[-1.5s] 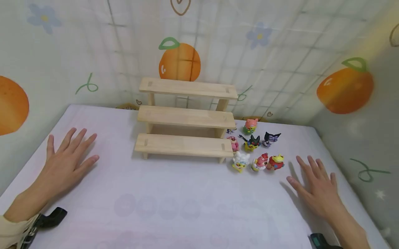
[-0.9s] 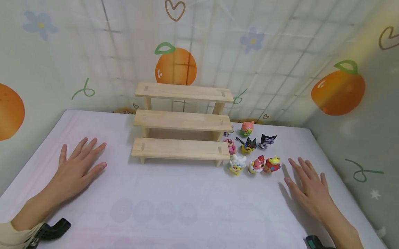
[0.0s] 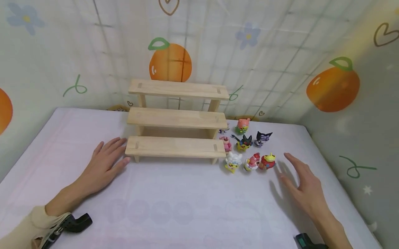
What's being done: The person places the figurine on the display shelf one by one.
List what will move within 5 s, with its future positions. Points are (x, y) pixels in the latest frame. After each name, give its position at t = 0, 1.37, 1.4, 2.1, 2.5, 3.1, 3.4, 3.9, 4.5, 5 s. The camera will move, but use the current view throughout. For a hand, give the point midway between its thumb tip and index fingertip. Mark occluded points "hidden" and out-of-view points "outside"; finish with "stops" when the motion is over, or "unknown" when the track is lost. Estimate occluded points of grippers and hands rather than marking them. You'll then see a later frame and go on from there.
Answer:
green alien figurine in red outfit: (267, 162) (268, 162) (268, 162) (272, 148) (270, 143) (247, 132) (239, 123) (220, 113) (218, 113) (210, 113)
right hand: (290, 162) (275, 161) (275, 161) (278, 148) (275, 144) (255, 132) (245, 124) (228, 115) (226, 116) (221, 117)

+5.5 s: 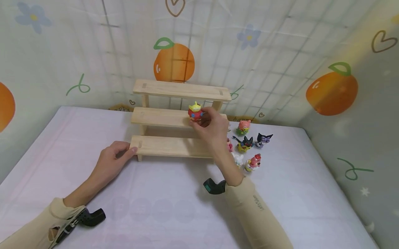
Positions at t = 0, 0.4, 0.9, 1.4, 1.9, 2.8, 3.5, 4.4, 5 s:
green alien figurine in red outfit: (195, 112) (180, 111) (161, 109) (144, 108) (141, 108) stops
right hand: (207, 116) (192, 115) (174, 114) (159, 113) (156, 114) (178, 119) (223, 119) (278, 121) (270, 136)

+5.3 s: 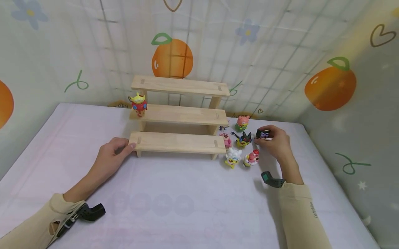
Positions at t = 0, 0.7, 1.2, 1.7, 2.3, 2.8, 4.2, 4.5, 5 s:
black and purple Kuromi figurine: (262, 136) (263, 136) (263, 135) (268, 128) (265, 119) (255, 118) (228, 114) (226, 114) (218, 113)
right hand: (267, 135) (267, 133) (269, 136) (274, 129) (271, 120) (260, 118) (240, 115) (238, 116) (227, 117)

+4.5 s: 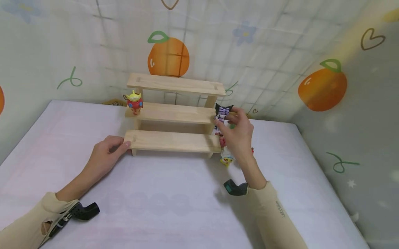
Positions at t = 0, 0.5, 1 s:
black and purple Kuromi figurine: (223, 113) (214, 112) (197, 109)
right hand: (234, 116) (223, 116) (208, 113)

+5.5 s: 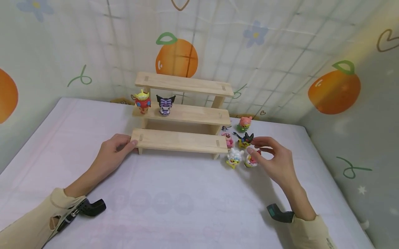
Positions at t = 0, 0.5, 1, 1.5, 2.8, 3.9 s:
pink bear figurine in chicken costume: (252, 160) (253, 159) (253, 158) (261, 151) (244, 122) (212, 108)
right hand: (261, 143) (257, 156) (258, 160) (265, 153) (250, 124) (221, 113)

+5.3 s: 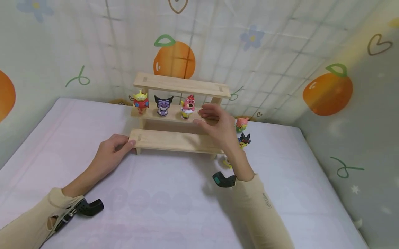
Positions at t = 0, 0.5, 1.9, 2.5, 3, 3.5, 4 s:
yellow Pikachu figurine with black hat: (244, 140) (244, 140) (242, 140) (245, 139) (253, 129) (246, 125) (236, 119)
right hand: (211, 114) (250, 116) (252, 143) (253, 143) (260, 134) (253, 129) (244, 124)

